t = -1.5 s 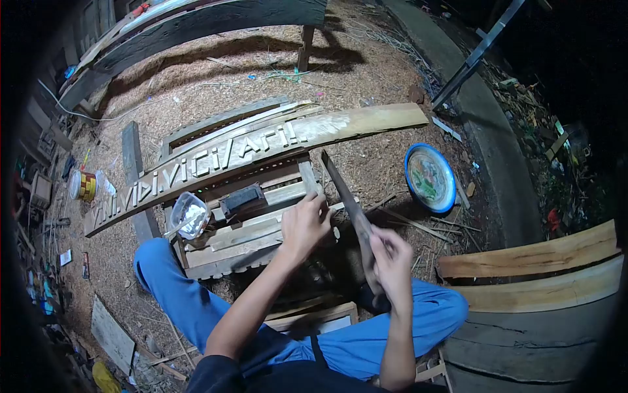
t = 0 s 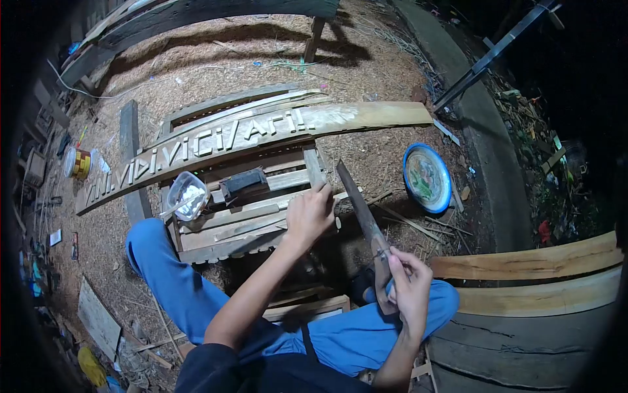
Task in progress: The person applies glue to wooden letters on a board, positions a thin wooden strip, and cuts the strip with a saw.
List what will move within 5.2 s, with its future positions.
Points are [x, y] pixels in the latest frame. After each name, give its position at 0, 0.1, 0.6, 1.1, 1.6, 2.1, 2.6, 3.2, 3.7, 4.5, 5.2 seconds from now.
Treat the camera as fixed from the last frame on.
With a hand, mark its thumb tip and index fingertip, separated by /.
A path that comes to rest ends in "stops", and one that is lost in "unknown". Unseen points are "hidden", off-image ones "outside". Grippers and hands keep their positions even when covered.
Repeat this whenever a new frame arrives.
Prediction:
hand saw with wooden handle: [370, 228] [373, 224] [386, 229] [359, 199] [366, 205] [355, 194] [366, 198] [366, 196] [382, 209] [373, 210] [381, 218]
right hand: [392, 254]/[390, 246] [393, 243]/[391, 236] [408, 246]/[403, 237] [369, 219]/[373, 204] [379, 227]/[385, 204] [367, 212]/[366, 195] [384, 208]/[379, 197] [384, 207]/[377, 199] [408, 219]/[392, 212] [396, 224]/[385, 213] [407, 234]/[393, 224]

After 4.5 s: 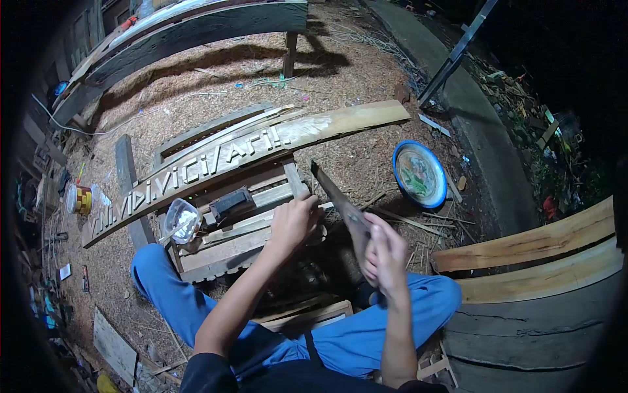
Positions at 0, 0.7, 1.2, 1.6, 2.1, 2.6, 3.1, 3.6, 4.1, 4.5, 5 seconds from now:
right hand: [374, 224]/[364, 215] [384, 232]/[371, 224] [368, 219]/[357, 211] [369, 221]/[358, 212] [369, 220]/[359, 210] [364, 232]/[356, 220] [373, 233]/[363, 221] [360, 218]/[353, 208] [363, 226]/[356, 213] [388, 238]/[378, 226] [371, 227]/[363, 215]

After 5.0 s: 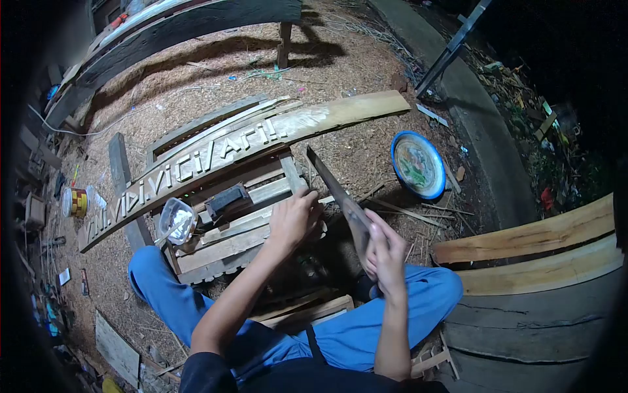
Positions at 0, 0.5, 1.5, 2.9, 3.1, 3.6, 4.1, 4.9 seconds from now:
hand saw with wooden handle: [350, 208] [346, 207] [343, 200] [342, 207] [341, 206] [338, 211] [331, 199] [340, 211]
left hand: [323, 204]/[312, 203] [320, 205]/[310, 205] [322, 204]/[311, 204] [319, 205]/[307, 204] [315, 206]/[308, 200] [304, 215]/[299, 206] [304, 213]/[305, 201] [305, 210]/[302, 203]
right hand: [373, 223]/[365, 211] [367, 225]/[360, 212] [357, 218]/[352, 207] [356, 231]/[355, 216] [354, 224]/[352, 211] [350, 233]/[350, 217] [343, 217]/[344, 202] [357, 231]/[355, 217]

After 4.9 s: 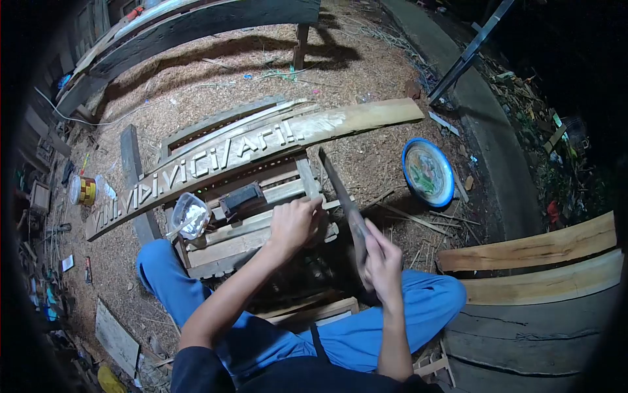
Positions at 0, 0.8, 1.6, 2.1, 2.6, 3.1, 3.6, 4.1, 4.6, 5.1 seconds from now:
hand saw with wooden handle: [352, 215] [354, 222] [351, 210] [360, 227] [348, 204] [350, 204] [356, 223] [348, 201] [348, 203] [355, 216]
left hand: [319, 212]/[316, 205] [323, 208]/[320, 207] [321, 210]/[323, 204] [319, 210]/[326, 200] [321, 213]/[327, 202] [327, 223]/[330, 208] [317, 213]/[325, 200] [325, 223]/[330, 208] [318, 215]/[327, 199] [322, 210]/[325, 202]
right hand: [368, 235]/[366, 222] [371, 246]/[369, 232] [365, 230]/[362, 217] [381, 252]/[377, 241] [364, 225]/[361, 215] [364, 226]/[362, 213] [375, 250]/[371, 237] [361, 216]/[361, 201] [363, 216]/[362, 204] [373, 234]/[368, 225]

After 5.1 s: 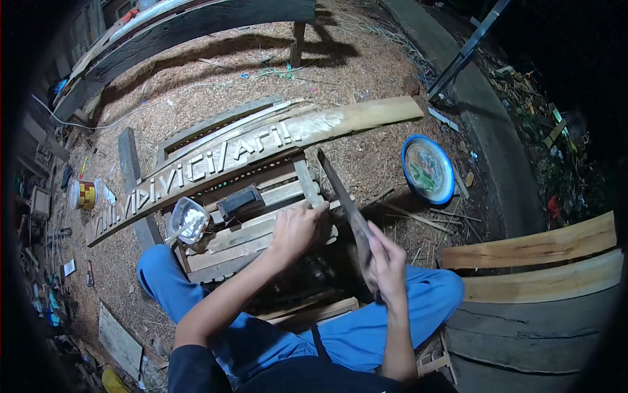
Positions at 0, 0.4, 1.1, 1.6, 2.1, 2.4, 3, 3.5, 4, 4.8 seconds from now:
hand saw with wooden handle: [354, 218] [349, 202] [352, 209] [345, 209] [341, 210] [344, 210] [342, 213] [340, 218] [358, 222] [344, 233]
left hand: [320, 212]/[324, 204] [319, 217]/[328, 202] [321, 215]/[326, 204] [318, 215]/[316, 193] [321, 191]/[317, 171] [323, 189]/[318, 167] [321, 208]/[324, 186] [314, 226]/[323, 208] [314, 228]/[322, 214] [309, 217]/[315, 208]
right hand: [372, 237]/[367, 227] [365, 222]/[363, 210] [368, 229]/[365, 217] [361, 235]/[356, 220] [354, 233]/[353, 220] [358, 235]/[356, 222] [354, 237]/[354, 221] [352, 245]/[353, 232] [380, 244]/[376, 229] [361, 254]/[357, 241]

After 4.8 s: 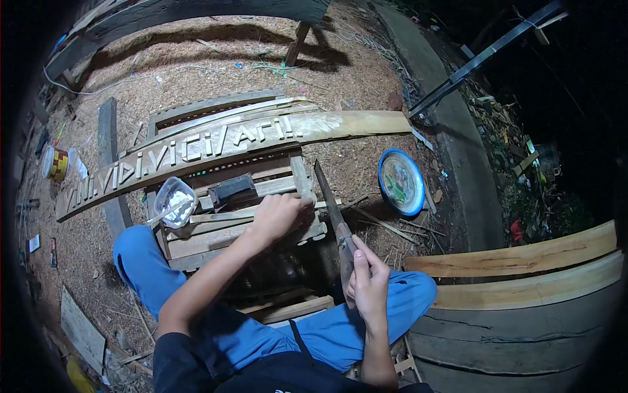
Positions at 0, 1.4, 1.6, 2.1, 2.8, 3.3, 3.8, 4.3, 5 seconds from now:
hand saw with wooden handle: [341, 229] [343, 228] [342, 224] [346, 221] [337, 200] [348, 223] [357, 234] [337, 203] hidden
right hand: [358, 249]/[351, 238] [361, 248]/[354, 235] [359, 241]/[352, 231] [365, 231]/[356, 222] [356, 210]/[348, 200] [368, 231]/[358, 220] [380, 248]/[371, 236] [354, 213]/[348, 206] unknown

